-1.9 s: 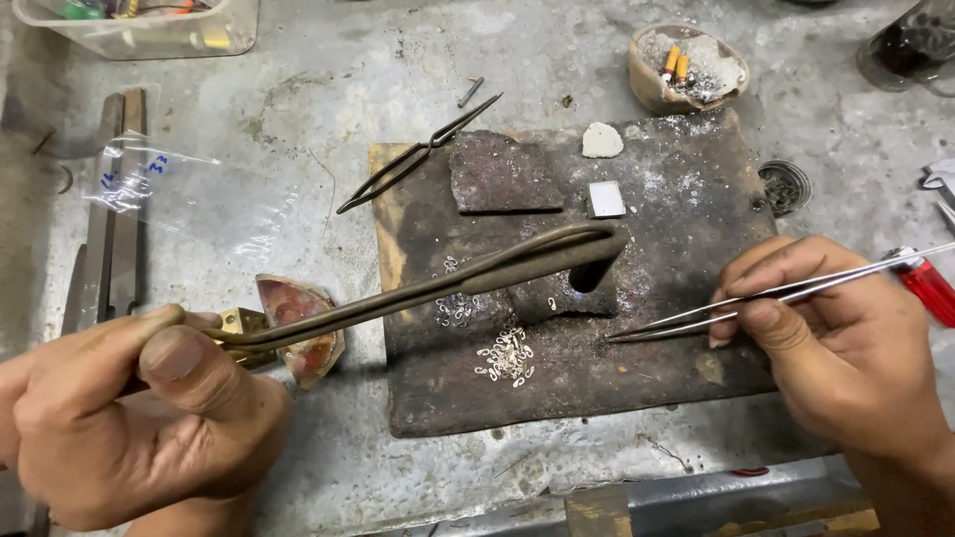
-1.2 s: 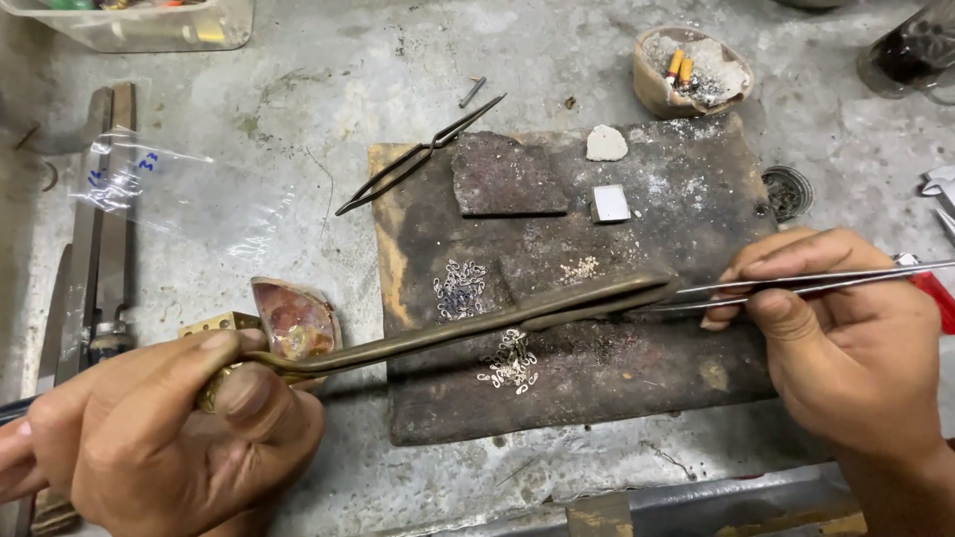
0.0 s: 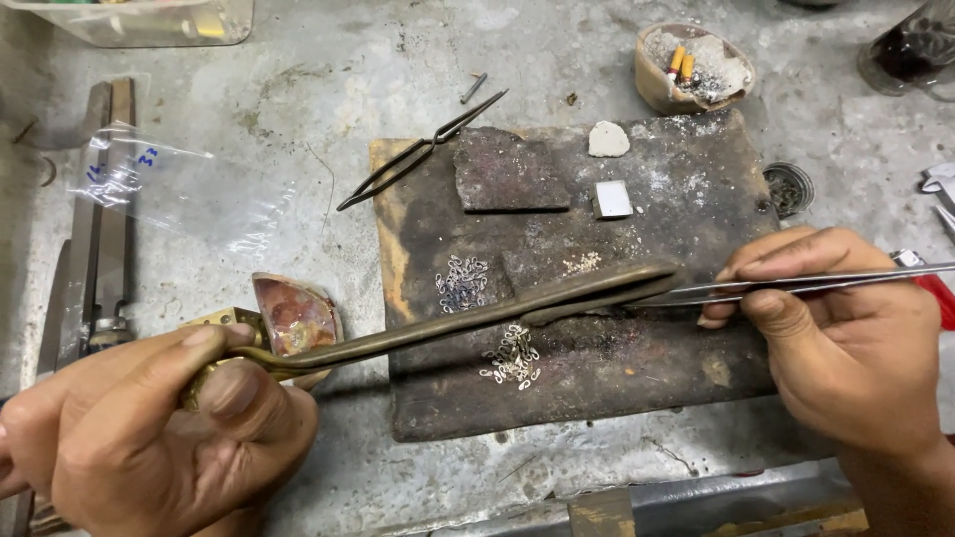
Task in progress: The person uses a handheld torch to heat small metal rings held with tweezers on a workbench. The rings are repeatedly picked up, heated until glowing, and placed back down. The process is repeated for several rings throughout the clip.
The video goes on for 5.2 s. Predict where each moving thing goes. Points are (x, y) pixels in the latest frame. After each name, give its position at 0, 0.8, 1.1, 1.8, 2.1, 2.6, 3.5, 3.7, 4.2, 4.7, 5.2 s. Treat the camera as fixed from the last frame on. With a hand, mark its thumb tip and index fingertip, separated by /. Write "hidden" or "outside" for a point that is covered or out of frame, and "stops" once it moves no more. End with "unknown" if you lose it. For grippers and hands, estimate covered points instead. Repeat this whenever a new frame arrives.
brass gas torch: (433, 327) (433, 328) (432, 327) (401, 325) (400, 324) (410, 313) (428, 337) stops
long steel tweezers: (791, 285) (791, 283) (790, 283) (807, 176) (805, 179) (799, 180) (785, 220) stops
left hand: (216, 355)/(210, 326) (209, 358)/(201, 333) (204, 356)/(200, 329) (120, 351)/(139, 353) (122, 349)/(142, 349) (138, 350)/(130, 332) (181, 362)/(188, 340) (185, 355)/(185, 337) (189, 360)/(169, 340) (203, 367)/(176, 345) (209, 364)/(178, 347)
right hand: (753, 294)/(760, 283) (756, 289)/(764, 280) (754, 286)/(763, 278) (743, 182)/(755, 178) (734, 182)/(749, 179) (739, 182)/(749, 179) (724, 237)/(732, 239) stops

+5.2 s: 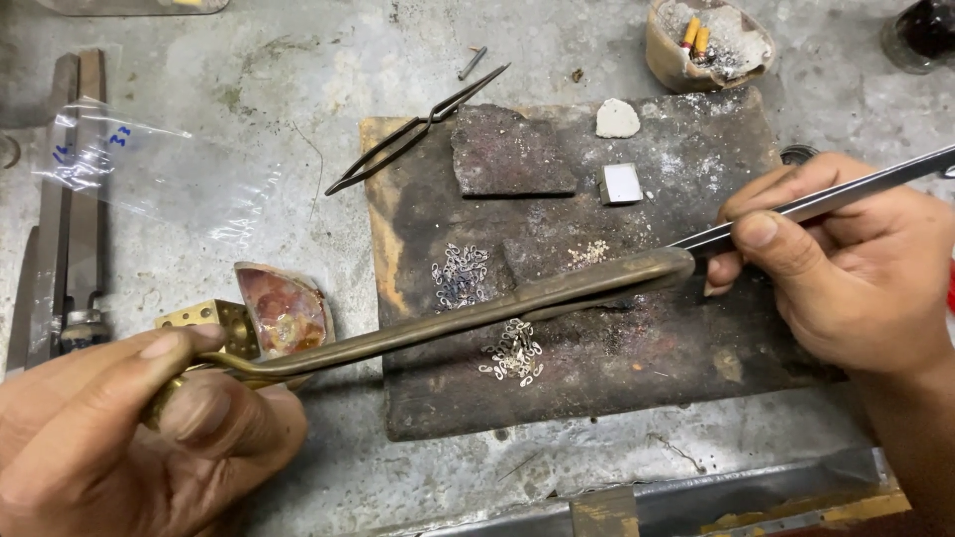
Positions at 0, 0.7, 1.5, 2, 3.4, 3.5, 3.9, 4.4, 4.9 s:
brass gas torch: (427, 328) (413, 326) (431, 325) (409, 320) (382, 344) (386, 342) (383, 338) stops
long steel tweezers: (813, 204) (815, 201) (824, 196) (830, 195) (637, 386) stops
left hand: (181, 365)/(146, 347) (129, 366)/(111, 338) (193, 343)/(195, 333) (132, 348)/(116, 337) (56, 400)/(45, 378) (64, 399)/(53, 375) (56, 392)/(58, 377) (59, 392)/(74, 365) (78, 386)/(70, 363)
right hand: (742, 223)/(748, 222) (741, 220)/(745, 219) (742, 215)/(733, 218) (751, 212)/(745, 219) (711, 405)/(684, 371) (689, 416)/(684, 396) (689, 386)/(682, 385) (666, 431)/(681, 425) (663, 430)/(687, 434)

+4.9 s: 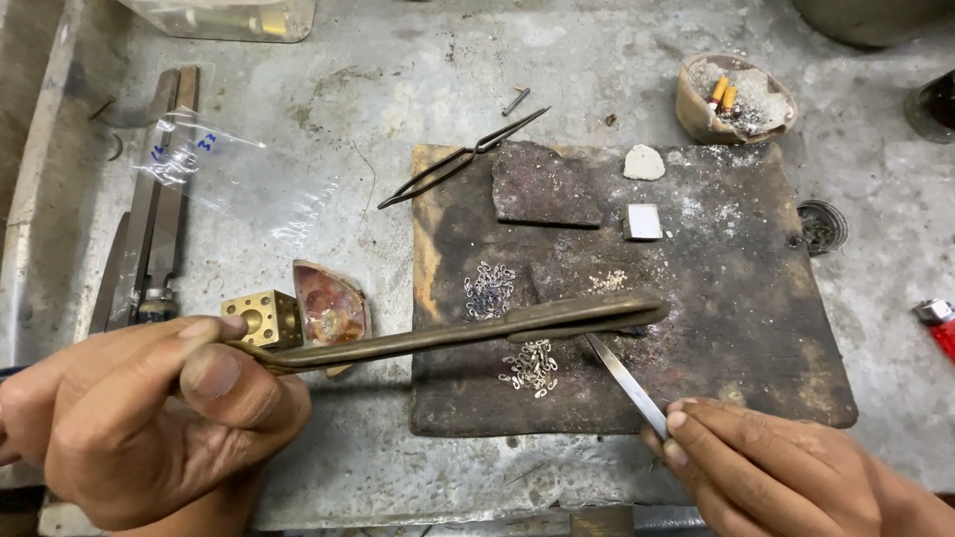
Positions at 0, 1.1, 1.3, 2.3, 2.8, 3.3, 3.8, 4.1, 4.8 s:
brass gas torch: (433, 339) (430, 340) (433, 344) (432, 338) (436, 342) (435, 338) (432, 338) (424, 331) (416, 321)
left hand: (196, 353)/(185, 335) (186, 357)/(183, 340) (187, 357)/(191, 336) (189, 348)/(189, 339) (195, 351)/(190, 342) (193, 347)/(192, 337) (186, 345)/(193, 334) (182, 341)/(191, 330) (169, 324)/(203, 324)
right hand: (669, 457)/(692, 463) (680, 434)/(686, 441) (672, 454)/(689, 458) (679, 451)/(693, 460) (682, 449)/(688, 456) (709, 474)/(681, 447) (702, 456)/(687, 444) (725, 494)/(678, 451) (723, 505)/(672, 451)

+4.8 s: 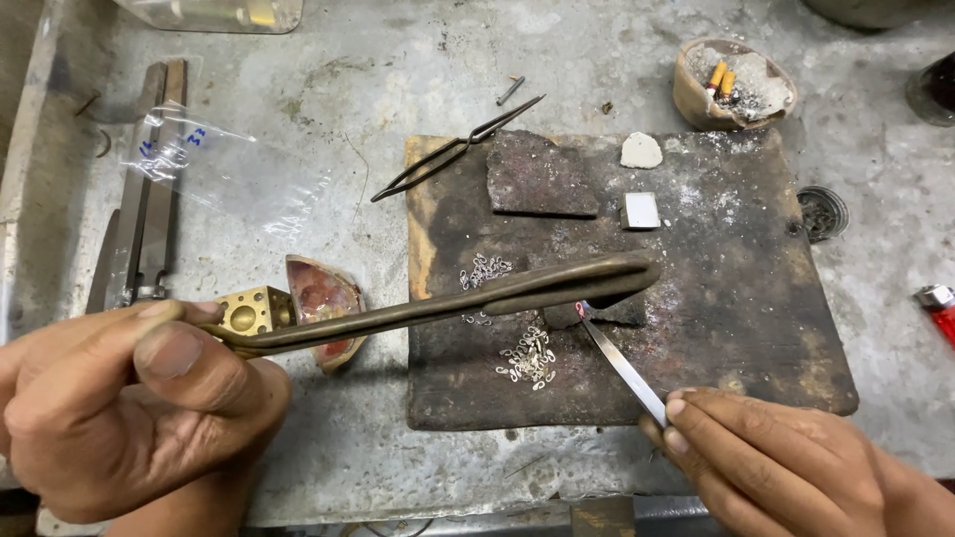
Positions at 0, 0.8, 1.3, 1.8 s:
brass gas torch: (410, 313) (418, 320) (412, 311) (364, 247)
left hand: (154, 320)/(192, 320) (172, 327)/(205, 318) (162, 307)/(207, 375) (69, 307)/(137, 299)
right hand: (723, 494)/(671, 441) (725, 478)/(677, 428) (719, 472)/(677, 428) (706, 446)/(681, 424)

